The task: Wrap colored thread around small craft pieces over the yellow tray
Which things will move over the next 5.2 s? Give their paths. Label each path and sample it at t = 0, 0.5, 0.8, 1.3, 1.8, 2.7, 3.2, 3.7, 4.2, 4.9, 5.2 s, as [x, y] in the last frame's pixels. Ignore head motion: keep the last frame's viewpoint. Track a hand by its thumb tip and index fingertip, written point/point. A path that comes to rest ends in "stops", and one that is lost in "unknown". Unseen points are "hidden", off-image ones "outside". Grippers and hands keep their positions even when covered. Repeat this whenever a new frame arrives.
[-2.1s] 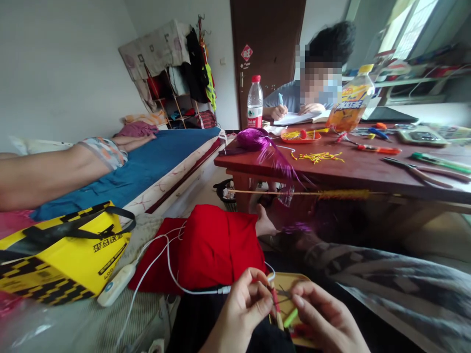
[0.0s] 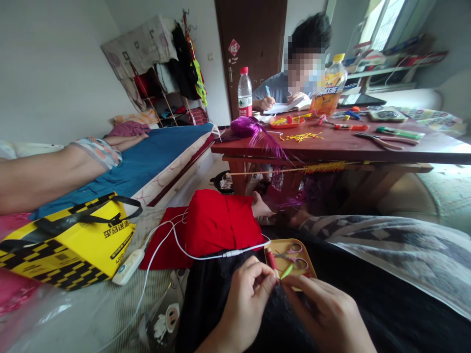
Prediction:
thin thread-wrapped craft wire: [280, 279] [273, 275] [275, 275] [272, 271] [278, 279] [282, 285] [281, 284] [281, 283] [267, 271] [256, 272] [253, 276]
red thread snips: [296, 278] [296, 278] [296, 278] [296, 278] [296, 278] [296, 278] [296, 278] [296, 278] [296, 278] [299, 280] [301, 264]
left hand: [279, 272]/[279, 288] [270, 267]/[273, 286] [272, 267]/[275, 287] [264, 267]/[270, 262] [273, 274]/[273, 282] [279, 281]/[279, 293] [277, 279]/[278, 293] [276, 279]/[278, 292] [267, 263]/[265, 281] [251, 254]/[254, 285] [247, 254]/[250, 286]
right hand: [289, 285]/[280, 289] [292, 280]/[287, 284] [286, 280]/[280, 278] [284, 276]/[283, 281] [289, 282]/[288, 283] [291, 294]/[291, 291] [291, 296]/[290, 292] [292, 295]/[291, 291] [313, 264]/[310, 267] [293, 278]/[288, 273] [308, 274]/[295, 267]

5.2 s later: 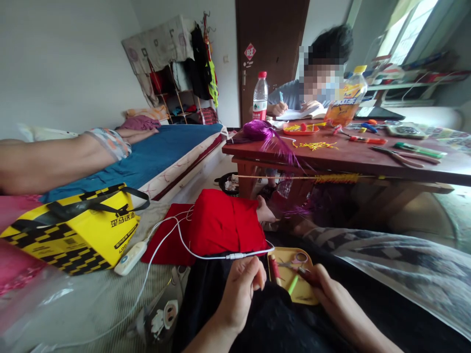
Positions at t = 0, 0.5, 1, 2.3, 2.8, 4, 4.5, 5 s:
thin thread-wrapped craft wire: [261, 279] [254, 286] [261, 292] [263, 295] [263, 295] hidden hidden hidden
red thread snips: [306, 274] [288, 269] [285, 279] [287, 281] [286, 280] [297, 287] [297, 287] hidden
left hand: [257, 256]/[257, 289] [252, 256]/[253, 291] [263, 264]/[261, 303] [265, 266]/[262, 304] [265, 266]/[262, 304] [254, 256]/[253, 289] [251, 254]/[252, 288] [249, 253]/[249, 286]
right hand: [313, 284]/[300, 276] [290, 274]/[281, 267] [289, 264]/[283, 294] [287, 267]/[288, 295] [287, 267]/[284, 286] [341, 139]/[339, 145] [327, 133]/[324, 142] [334, 126]/[325, 135]

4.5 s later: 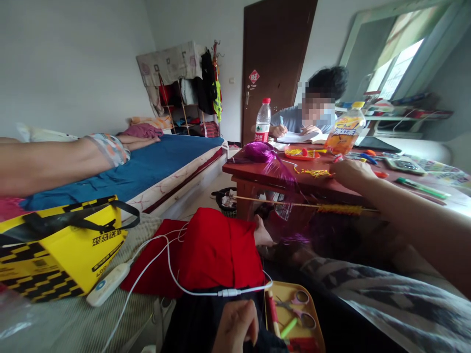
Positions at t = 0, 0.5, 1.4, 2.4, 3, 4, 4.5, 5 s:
thin thread-wrapped craft wire: hidden hidden [276, 332] outside outside [290, 351] [292, 352] outside
small yellow craft strand: hidden [343, 161] [283, 320] [291, 339] [296, 348] outside [297, 352] outside
left hand: [252, 302]/[251, 346] [250, 302]/[248, 344] [267, 310]/[272, 332] [290, 349]/outside outside [293, 351]/outside outside outside
right hand: [332, 163]/[329, 170] [340, 157]/[330, 164] [295, 348]/outside [310, 333]/[293, 334] [295, 351]/outside [300, 344]/outside [299, 341]/outside outside/[319, 336]

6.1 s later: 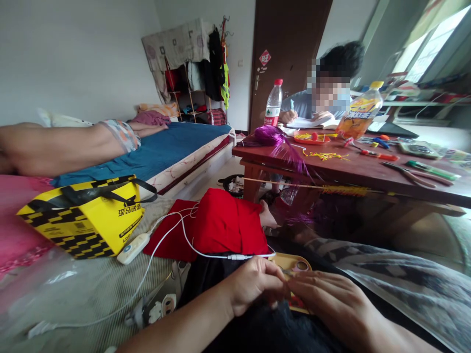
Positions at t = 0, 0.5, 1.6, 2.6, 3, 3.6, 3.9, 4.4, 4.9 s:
thin thread-wrapped craft wire: [286, 281] [287, 267] [283, 269] [283, 268] [285, 262] [294, 263] [292, 257] [285, 261] [293, 258]
left hand: [287, 291]/[289, 294] [283, 278]/[290, 291] [294, 266]/[289, 267] [296, 268]/[290, 271] [297, 273]/[297, 284] [289, 282]/[300, 286] [291, 263]/[299, 273] [300, 265]/[300, 276] [293, 265]/[297, 275]
right hand: [308, 302]/[281, 287] [286, 267]/[283, 275] [308, 281]/[289, 274] [307, 283]/[291, 281] [287, 264]/[286, 272] [287, 256]/[293, 269] [296, 252]/[286, 249] [303, 265]/[292, 268] [300, 255]/[290, 255]

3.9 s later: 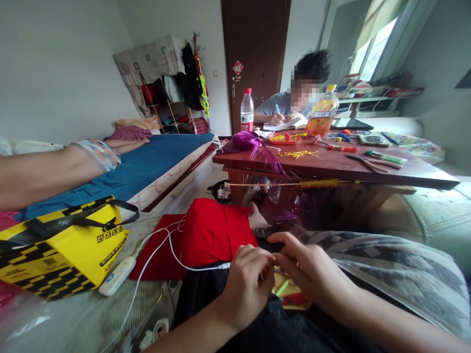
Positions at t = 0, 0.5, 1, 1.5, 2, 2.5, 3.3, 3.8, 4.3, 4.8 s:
left hand: [273, 267]/[281, 275] [281, 268]/[281, 278] [274, 268]/[279, 278] [277, 270]/[282, 281] [283, 267]/[275, 273] [278, 278]/[284, 284] [280, 265]/[276, 273] [275, 276]/[284, 283] [283, 265]/[275, 271] [277, 281]/[287, 287]
right hand: [275, 255]/[267, 253] [282, 267]/[274, 272] [278, 257]/[270, 259] [276, 255]/[274, 267] [292, 284]/[274, 280] [269, 251]/[276, 267] [290, 276]/[276, 277] [270, 251]/[276, 264] [295, 287]/[276, 283] [271, 250]/[278, 265]

